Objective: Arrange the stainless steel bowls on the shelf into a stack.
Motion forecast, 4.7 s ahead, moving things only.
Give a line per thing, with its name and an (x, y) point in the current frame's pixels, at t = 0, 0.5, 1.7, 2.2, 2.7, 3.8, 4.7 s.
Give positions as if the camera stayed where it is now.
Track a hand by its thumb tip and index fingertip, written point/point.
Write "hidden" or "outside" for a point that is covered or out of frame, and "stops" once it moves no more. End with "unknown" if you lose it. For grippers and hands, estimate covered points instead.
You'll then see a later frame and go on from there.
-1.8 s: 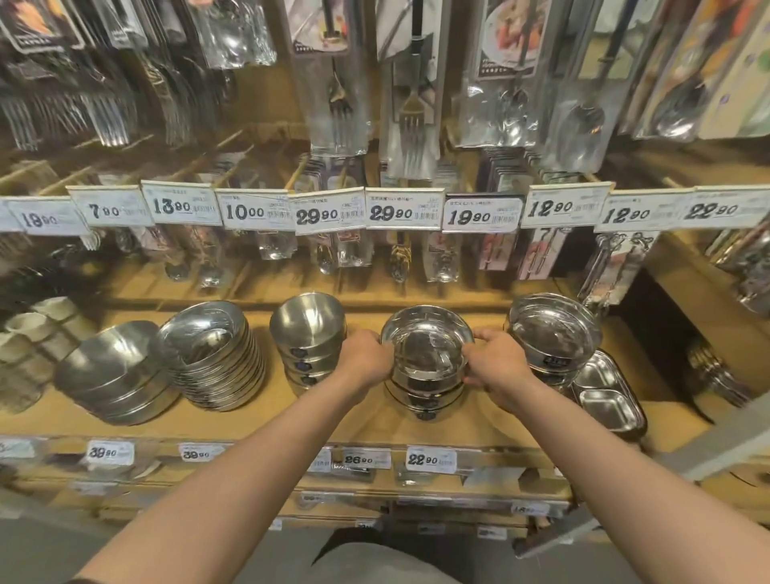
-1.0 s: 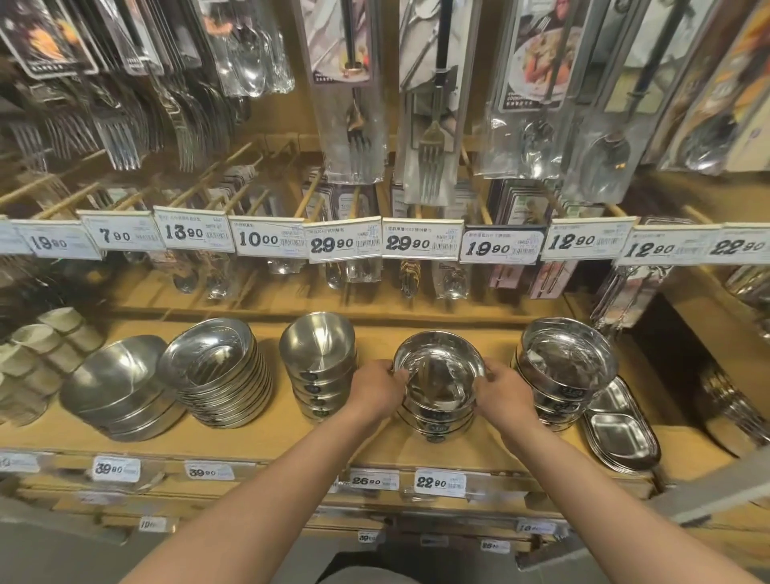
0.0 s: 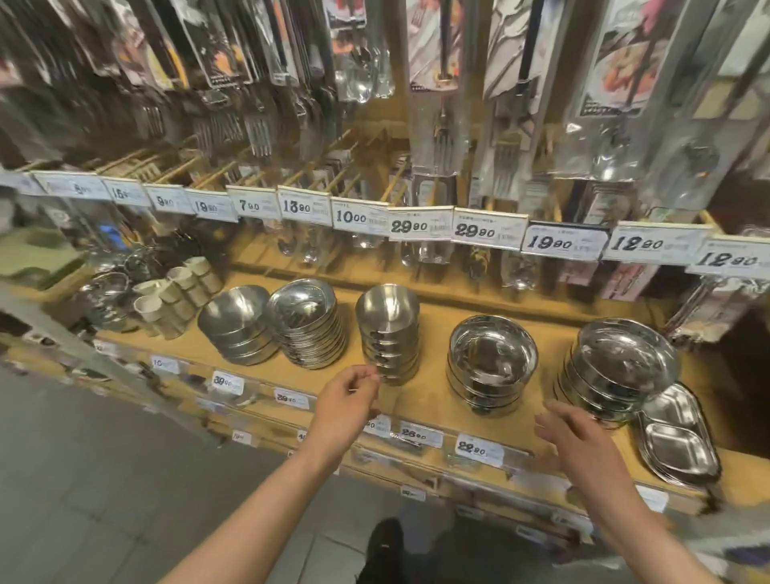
stack of wide brushed steel bowls: (238, 324) (238, 324) (251, 314) (272, 281) (285, 276) stops
left hand: (372, 375)/(380, 378) (284, 398)/(294, 395) (216, 306)/(231, 303) (244, 274)/(257, 270) (257, 268)/(268, 264) (275, 309)/(279, 314) (410, 403)/(420, 409)
right hand: (542, 415)/(539, 398) (452, 405)/(449, 393) (250, 343)/(276, 328) (264, 293)/(290, 286) (254, 301)/(285, 296) (398, 411)/(417, 395) outside

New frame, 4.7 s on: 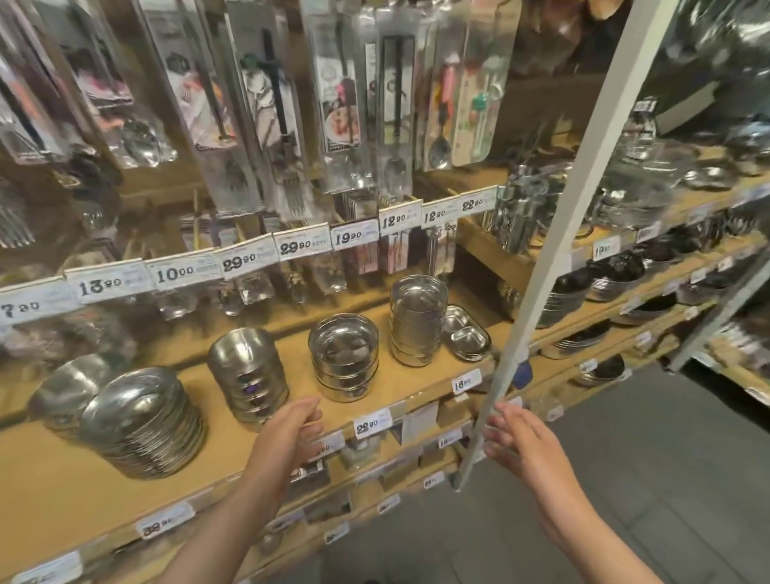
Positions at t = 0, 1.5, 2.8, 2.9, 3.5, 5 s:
short stack of shiny steel bowls: (344, 355) (348, 353) outside outside outside outside
left hand: (314, 399)/(323, 402) (313, 353)/(324, 353) outside outside outside outside
right hand: (501, 407)/(484, 412) (378, 331)/(368, 331) outside outside outside outside

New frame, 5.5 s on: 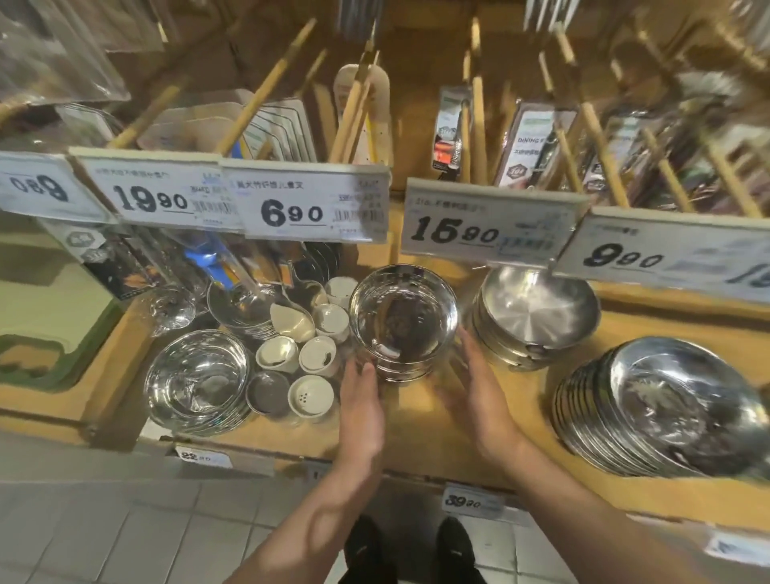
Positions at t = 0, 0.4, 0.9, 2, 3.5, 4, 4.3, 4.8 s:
left hand: (370, 360)/(373, 339) (446, 422)/(469, 418) outside outside outside outside outside outside
right hand: (460, 335)/(445, 320) (590, 454)/(557, 433) outside outside outside outside outside outside

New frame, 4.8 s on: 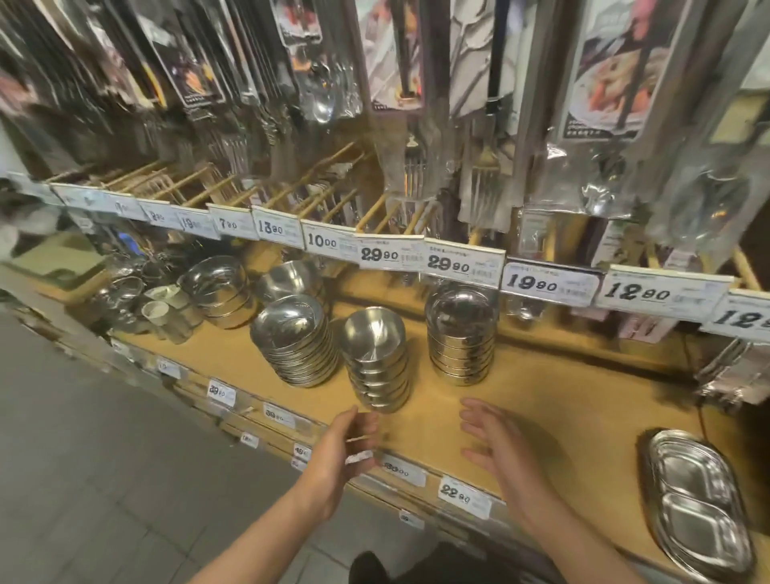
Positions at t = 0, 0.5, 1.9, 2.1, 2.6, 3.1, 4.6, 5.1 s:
stack of shallow rimmed steel bowls: (295, 340) (295, 340) (291, 340) (272, 338) (268, 375) (396, 485) (618, 388) (627, 389)
left hand: (356, 409)/(380, 424) (231, 367)/(252, 373) (254, 308)/(278, 320) (234, 310)/(258, 322) (220, 325)/(263, 343) (348, 406)/(391, 434) (569, 358)/(598, 374) (568, 354)/(580, 362)
right hand: (472, 410)/(457, 400) (325, 392)/(318, 387) (313, 334)/(308, 329) (295, 329)/(293, 324) (298, 366)/(291, 356) (457, 507)/(437, 473) (682, 397)/(662, 395) (704, 411)/(680, 400)

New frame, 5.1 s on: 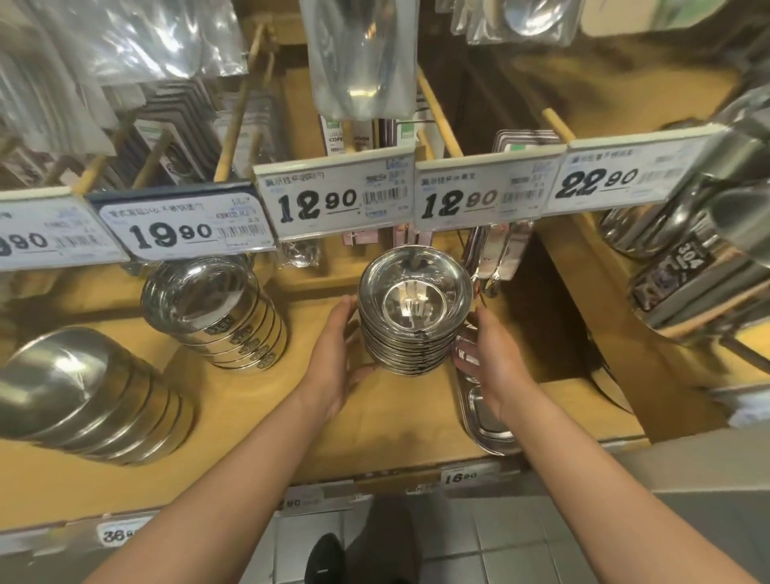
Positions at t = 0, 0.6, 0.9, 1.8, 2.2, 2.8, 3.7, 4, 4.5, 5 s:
tall stack of shiny steel bowls: (214, 312) (214, 312) (214, 312) (214, 312) (214, 312) (214, 312) (214, 312) (214, 312) (215, 314) (170, 320)
stack of small brushed steel bowls: (91, 395) (91, 395) (91, 395) (91, 395) (97, 396) (261, 414) (314, 381) stops
left hand: (347, 296)/(367, 297) (195, 388)/(241, 390) (34, 477)/(95, 476) outside/(33, 407) (24, 378)/(98, 386) (194, 387)/(250, 396) (236, 370)/(270, 372) (152, 387)/(188, 391) (154, 318)/(181, 306) (134, 308)/(170, 311)
right hand: (476, 305)/(457, 301) (435, 367)/(408, 384) (323, 403)/(301, 419) (150, 375)/(165, 374) (139, 374)/(148, 365) (310, 403)/(291, 402) (378, 405)/(353, 407) (278, 472)/(260, 467) (250, 337)/(282, 324) (203, 343)/(218, 328)

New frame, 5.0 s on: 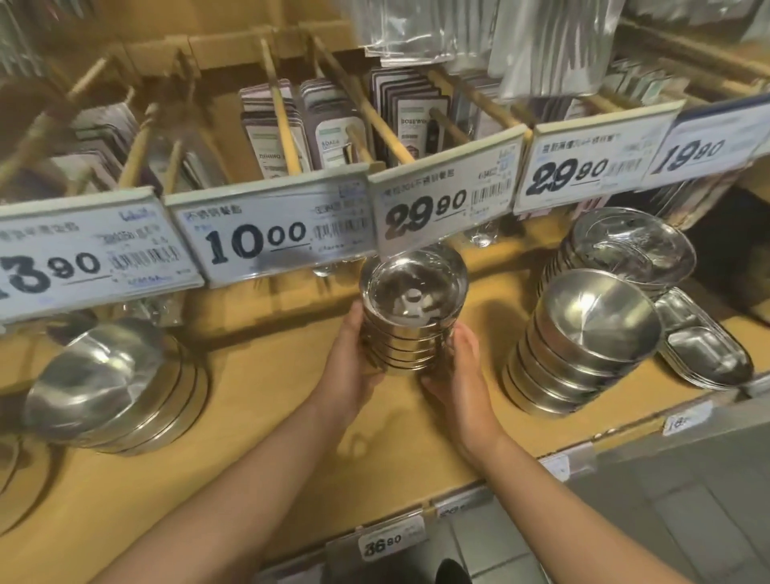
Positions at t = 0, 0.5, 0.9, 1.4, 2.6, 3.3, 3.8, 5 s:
tall stack of shiny steel bowls: (411, 306) (306, 346) (294, 350) (299, 355) (295, 355) (298, 358) (290, 348) (290, 348)
left hand: (364, 301)/(397, 300) (256, 342)/(295, 341) (227, 333)/(275, 338) (228, 324)/(278, 333) (234, 318)/(265, 323) (234, 326)/(257, 341) (367, 356)/(377, 368) (520, 323)/(558, 337)
right hand: (450, 323)/(436, 313) (361, 364)/(354, 365) (344, 308)/(317, 321) (348, 317)/(321, 331) (332, 306)/(317, 326) (345, 315)/(331, 328) (544, 398)/(524, 395) (623, 303)/(583, 319)

